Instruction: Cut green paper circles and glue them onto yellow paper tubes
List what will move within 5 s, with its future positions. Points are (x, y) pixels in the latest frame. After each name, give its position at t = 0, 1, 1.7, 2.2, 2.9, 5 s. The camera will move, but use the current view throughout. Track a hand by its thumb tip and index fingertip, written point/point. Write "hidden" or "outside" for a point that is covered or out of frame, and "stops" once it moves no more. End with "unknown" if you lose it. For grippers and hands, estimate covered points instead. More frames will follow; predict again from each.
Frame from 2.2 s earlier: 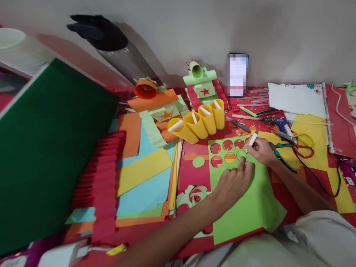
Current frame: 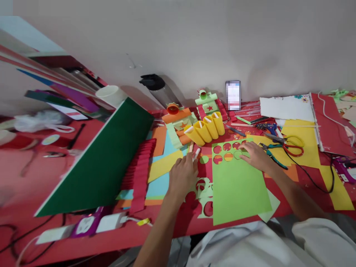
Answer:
light green paper sheet with circular holes: (239, 184) (239, 184) (239, 184) (239, 184) (239, 184) (250, 173)
left hand: (194, 161)/(193, 156) (201, 161)/(200, 159) (231, 154)/(230, 148) (237, 154)/(235, 151) (236, 154)/(236, 150) unknown
right hand: (239, 156)/(238, 151) (244, 154)/(245, 139) (245, 152)/(245, 138) (246, 151)/(246, 137) (246, 151)/(245, 138) (259, 142)/(255, 136)

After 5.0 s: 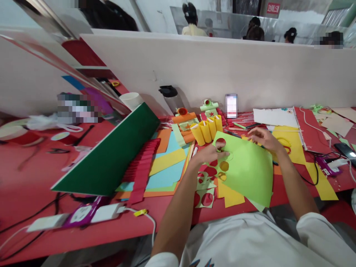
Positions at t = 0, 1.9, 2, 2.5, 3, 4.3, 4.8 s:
light green paper sheet with circular holes: (245, 168) (233, 112) (230, 119) (233, 129) (233, 118) (233, 112) (235, 114)
scissors with red and yellow handles: (281, 144) hidden (262, 151) (252, 154) (241, 150) hidden (237, 145)

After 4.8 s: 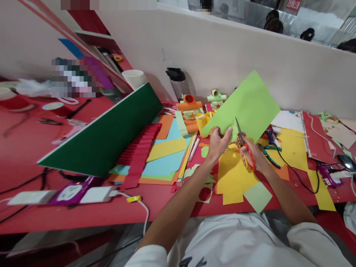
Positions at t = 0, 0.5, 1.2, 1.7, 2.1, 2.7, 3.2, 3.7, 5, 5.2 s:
light green paper sheet with circular holes: (245, 111) (240, 116) (226, 123) (226, 126) (228, 127) (231, 128) (228, 125) (230, 177) (241, 159) (241, 159)
scissors with red and yellow handles: (243, 143) (245, 142) (247, 143) (247, 144) (246, 144) (244, 144) (264, 146) (268, 132) (261, 135) (259, 135)
left hand: (231, 127)/(220, 136) (231, 127)/(219, 133) (232, 129)/(219, 131) (234, 132)/(220, 131) (230, 132)/(217, 131) (230, 134)/(215, 132) (220, 130)/(219, 131) (230, 162)/(223, 161) (242, 142)/(237, 141) (244, 139)/(236, 139)
right hand: (238, 146)/(236, 145) (241, 148)/(243, 144) (243, 150)/(247, 145) (244, 152)/(247, 146) (243, 152)/(246, 147) (240, 152)/(245, 147) (280, 153)/(258, 150) (272, 136)/(261, 130) (252, 137)/(257, 131) (251, 138)/(255, 131)

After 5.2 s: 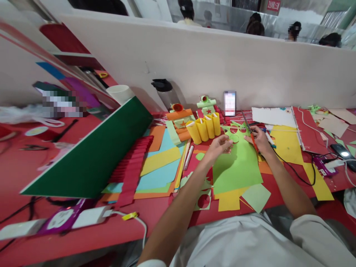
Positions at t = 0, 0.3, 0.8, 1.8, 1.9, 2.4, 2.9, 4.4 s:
light green paper sheet with circular holes: (236, 161) (238, 163) (235, 161) (230, 147) stops
scissors with red and yellow handles: (251, 134) (251, 134) (261, 131) (236, 147) stops
left hand: (236, 141)/(229, 142) (234, 138)/(228, 143) (233, 136)/(224, 141) (224, 133)/(219, 142) stops
right hand: (243, 138)/(248, 131) (243, 139)/(246, 132) (262, 135)/(254, 131) (231, 147)/(228, 151) (231, 146)/(228, 150) (230, 147)/(225, 150) (231, 145)/(224, 146) (228, 148)/(226, 150)

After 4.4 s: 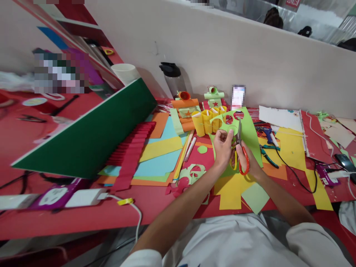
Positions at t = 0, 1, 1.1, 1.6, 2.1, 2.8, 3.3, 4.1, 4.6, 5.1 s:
light green paper sheet with circular holes: (236, 145) (235, 144) (235, 144) (234, 145) (234, 147) (233, 150) (232, 152) stops
scissors with red and yellow handles: (239, 144) (241, 142) (241, 142) (242, 142) (244, 143) (246, 142) stops
left hand: (233, 129)/(227, 138) (233, 128)/(225, 139) (233, 127)/(224, 139) (233, 127)/(223, 139) (234, 128)/(223, 137) (235, 129)/(225, 133) stops
right hand: (233, 145)/(230, 147) (236, 144)/(235, 146) (236, 144)/(236, 146) (237, 144)/(237, 145) (239, 144)/(238, 146) (241, 144)/(242, 147) (243, 147)/(242, 147) unknown

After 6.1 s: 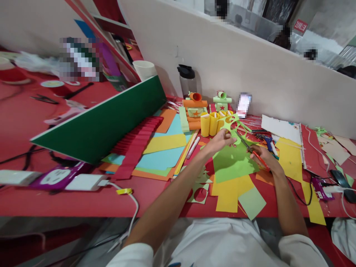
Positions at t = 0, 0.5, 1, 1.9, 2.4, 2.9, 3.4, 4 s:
left hand: (240, 141)/(229, 137) (239, 132)/(233, 133) (239, 133)/(233, 135) (240, 136)/(234, 134) (240, 131)/(235, 136) (242, 135)/(237, 139) stops

